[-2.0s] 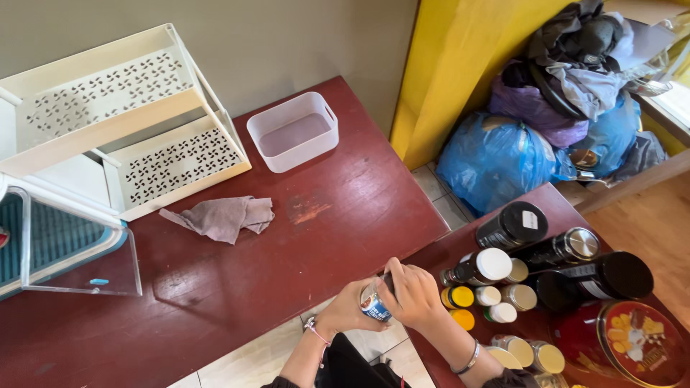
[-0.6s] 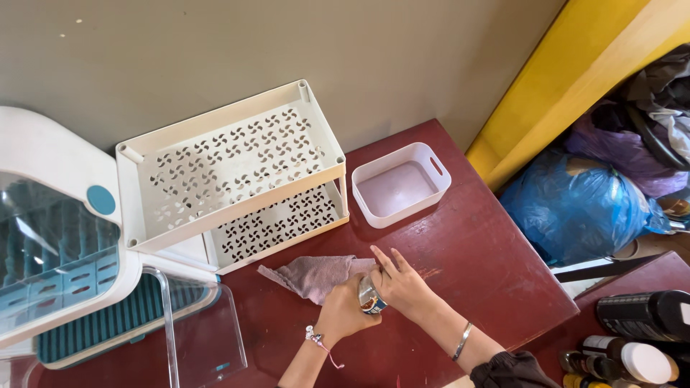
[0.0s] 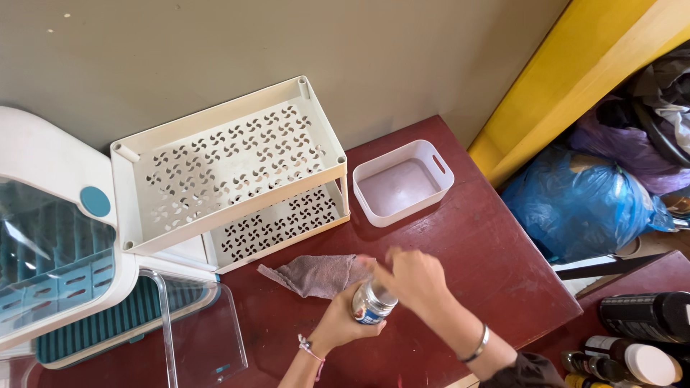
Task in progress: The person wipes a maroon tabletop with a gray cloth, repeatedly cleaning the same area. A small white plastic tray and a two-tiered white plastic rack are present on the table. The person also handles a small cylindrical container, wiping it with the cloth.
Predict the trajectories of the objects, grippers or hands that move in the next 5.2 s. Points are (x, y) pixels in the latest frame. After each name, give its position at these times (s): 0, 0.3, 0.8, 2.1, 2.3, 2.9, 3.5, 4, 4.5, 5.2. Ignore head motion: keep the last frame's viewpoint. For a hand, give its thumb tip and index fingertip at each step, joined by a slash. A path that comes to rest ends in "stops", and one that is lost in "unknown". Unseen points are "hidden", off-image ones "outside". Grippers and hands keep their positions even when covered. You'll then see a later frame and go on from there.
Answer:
small glass jar with blue label: (371, 304) (367, 308) (367, 313) (344, 308) (341, 310) (339, 309) (351, 299) (351, 296) (361, 292) (377, 286)
gray cloth: (318, 275) (318, 275) (318, 275) (318, 275) (318, 275) (327, 269) (332, 269) (338, 271) (340, 277) (352, 268)
left hand: (383, 327)/(379, 285) (382, 329)/(375, 281) (381, 337)/(378, 293) (361, 320)/(339, 288) (345, 330)/(329, 291) (315, 293)/(308, 289) (324, 304)/(318, 290) (350, 309)/(350, 289) (349, 318)/(352, 305) (369, 318)/(354, 286)
right hand: (369, 269)/(395, 269) (367, 316)/(374, 281) (371, 323)/(373, 287) (372, 317)/(390, 296) (365, 327)/(391, 296) (332, 323)/(344, 292) (348, 318)/(361, 291) (351, 322)/(364, 288) (351, 322)/(359, 283) (375, 299)/(388, 264)

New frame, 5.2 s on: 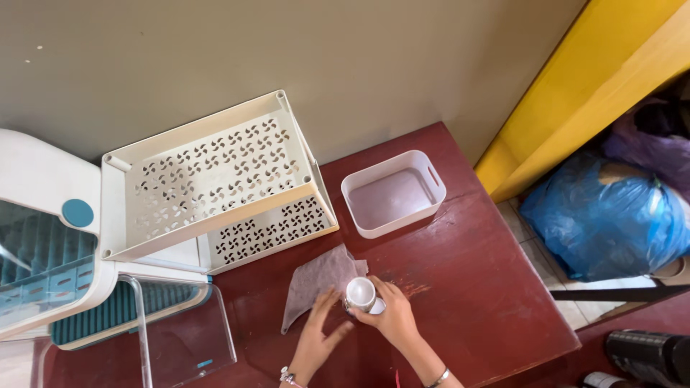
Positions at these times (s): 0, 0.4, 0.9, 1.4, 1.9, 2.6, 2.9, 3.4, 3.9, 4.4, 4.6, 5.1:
small glass jar with blue label: (360, 296) (357, 282) (358, 269) (363, 272) (387, 288) (383, 281) (386, 280) (400, 275) (393, 281) hidden hidden hidden
gray cloth: (320, 281) (320, 281) (320, 281) (320, 281) (320, 281) (320, 281) (320, 281) (320, 281) (315, 283) (369, 279) (369, 281) (381, 284)
left hand: (349, 327)/(336, 295) (363, 300)/(359, 272) (338, 269)/(367, 248) (335, 266)/(381, 253) (350, 269)/(393, 246) (408, 308)/(381, 259) (408, 311)/(377, 253) (374, 297)/(380, 255) (340, 289)/(337, 276) (391, 301)/(391, 280) (392, 299)/(391, 279) (393, 310)/(389, 292)
right hand: (352, 311)/(370, 276) (415, 285)/(450, 239) (408, 301)/(472, 277) (359, 324)/(412, 272) (374, 304)/(417, 268) (480, 303)/(446, 237) (485, 296)/(453, 238) (388, 308)/(396, 246) (382, 291)/(393, 261) (390, 293)/(393, 263) stops

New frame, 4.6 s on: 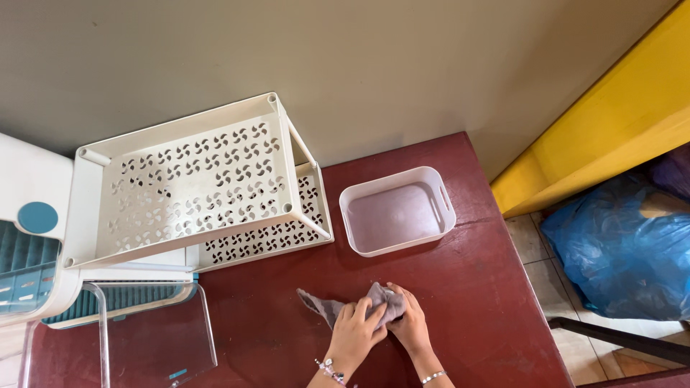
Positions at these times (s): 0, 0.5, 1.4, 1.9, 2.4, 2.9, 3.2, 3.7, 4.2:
gray cloth: (360, 304) (373, 310) (376, 310) (381, 303) (381, 306) (376, 297) (376, 309) (378, 302) (376, 299)
left hand: (382, 326)/(384, 304) (381, 338)/(380, 318) (393, 325)/(382, 321) (393, 327)/(392, 305) (394, 335)/(385, 324) (389, 318)/(387, 299) (388, 333)/(385, 325) (394, 322)/(387, 301) (393, 324)/(386, 306)

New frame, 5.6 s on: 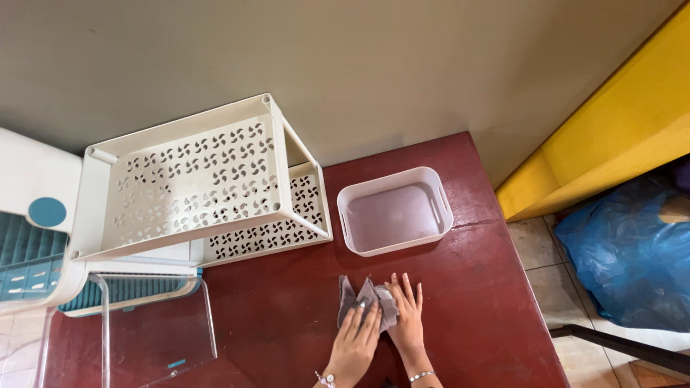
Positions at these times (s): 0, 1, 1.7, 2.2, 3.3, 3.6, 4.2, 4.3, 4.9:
small glass jar with blue label: hidden (385, 301) (394, 297) (392, 326) (405, 340) (398, 354) (387, 343) (383, 341) (372, 318)
gray cloth: (368, 303) (317, 293) (333, 292) (351, 312) (375, 364) (366, 346) (368, 298) (366, 296) (350, 304)
left hand: (377, 332)/(378, 310) (308, 307)/(299, 291) (338, 311)/(333, 293) (350, 335)/(341, 315) outside/(407, 387) (377, 376)/(375, 342) (356, 321)/(363, 294) (352, 314)/(365, 291) (341, 333)/(356, 288)
right hand: (386, 301)/(387, 282) (373, 306)/(393, 279) (380, 307)/(406, 280) (408, 337)/(407, 285) (416, 352)/(425, 318) (411, 356)/(416, 323) (393, 338)/(406, 312) (382, 340)/(397, 313) (338, 346)/(386, 288)

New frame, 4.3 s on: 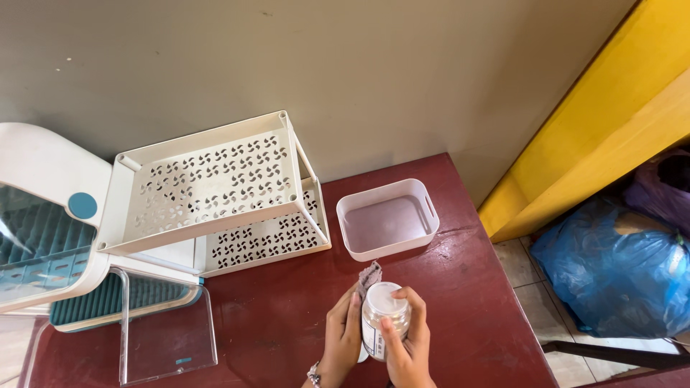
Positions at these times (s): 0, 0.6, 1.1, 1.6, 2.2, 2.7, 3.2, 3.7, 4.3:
small glass jar with blue label: (385, 319) (376, 293) (381, 289) (379, 276) (363, 288) (371, 280) (375, 276) (397, 267) (403, 267)
gray cloth: (369, 281) (356, 286) (362, 313) (366, 314) (351, 316) (356, 304) (358, 295) (380, 251) (389, 246)
left hand: (356, 296)/(367, 279) (348, 309)/(359, 276) (344, 293)/(363, 284) (344, 290)/(362, 280) (332, 284)/(353, 273) (342, 288)/(360, 274) (342, 275)/(362, 266) (372, 240)/(389, 242) (380, 246)/(397, 248)
right hand: (384, 317)/(396, 294) (347, 317)/(388, 267) (361, 300)/(385, 259) (363, 288)/(382, 246) (348, 305)/(373, 254) (348, 294)/(381, 251) (353, 289)/(382, 251) (373, 277)/(404, 247) (382, 276)/(415, 243)

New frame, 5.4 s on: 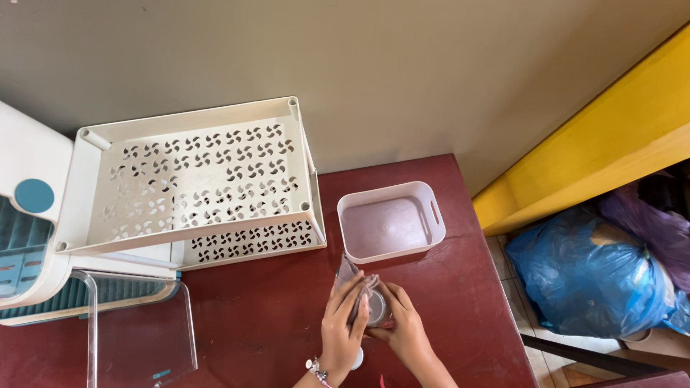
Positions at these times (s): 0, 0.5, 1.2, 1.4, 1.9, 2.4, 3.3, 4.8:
small glass jar with blue label: (375, 307) (375, 301) (374, 295) (376, 296) (376, 296) (380, 294) hidden (373, 297)
gray cloth: (355, 288) (347, 294) (342, 294) (341, 293) (347, 287) (355, 280) (364, 280) (354, 274)
left hand: (365, 301)/(364, 280) (385, 313)/(380, 295) (379, 315)/(372, 301) (378, 315)/(372, 299) (377, 314)/(370, 296) (377, 303)/(372, 284) (383, 300)/(377, 280) (367, 287)/(361, 264)
right hand: (367, 331)/(379, 282) (380, 297)/(377, 276) (388, 300)/(376, 275) (388, 304)/(376, 277) (389, 303)/(377, 274) (378, 311)/(381, 275) (376, 305)/(378, 272) (364, 313)/(377, 275)

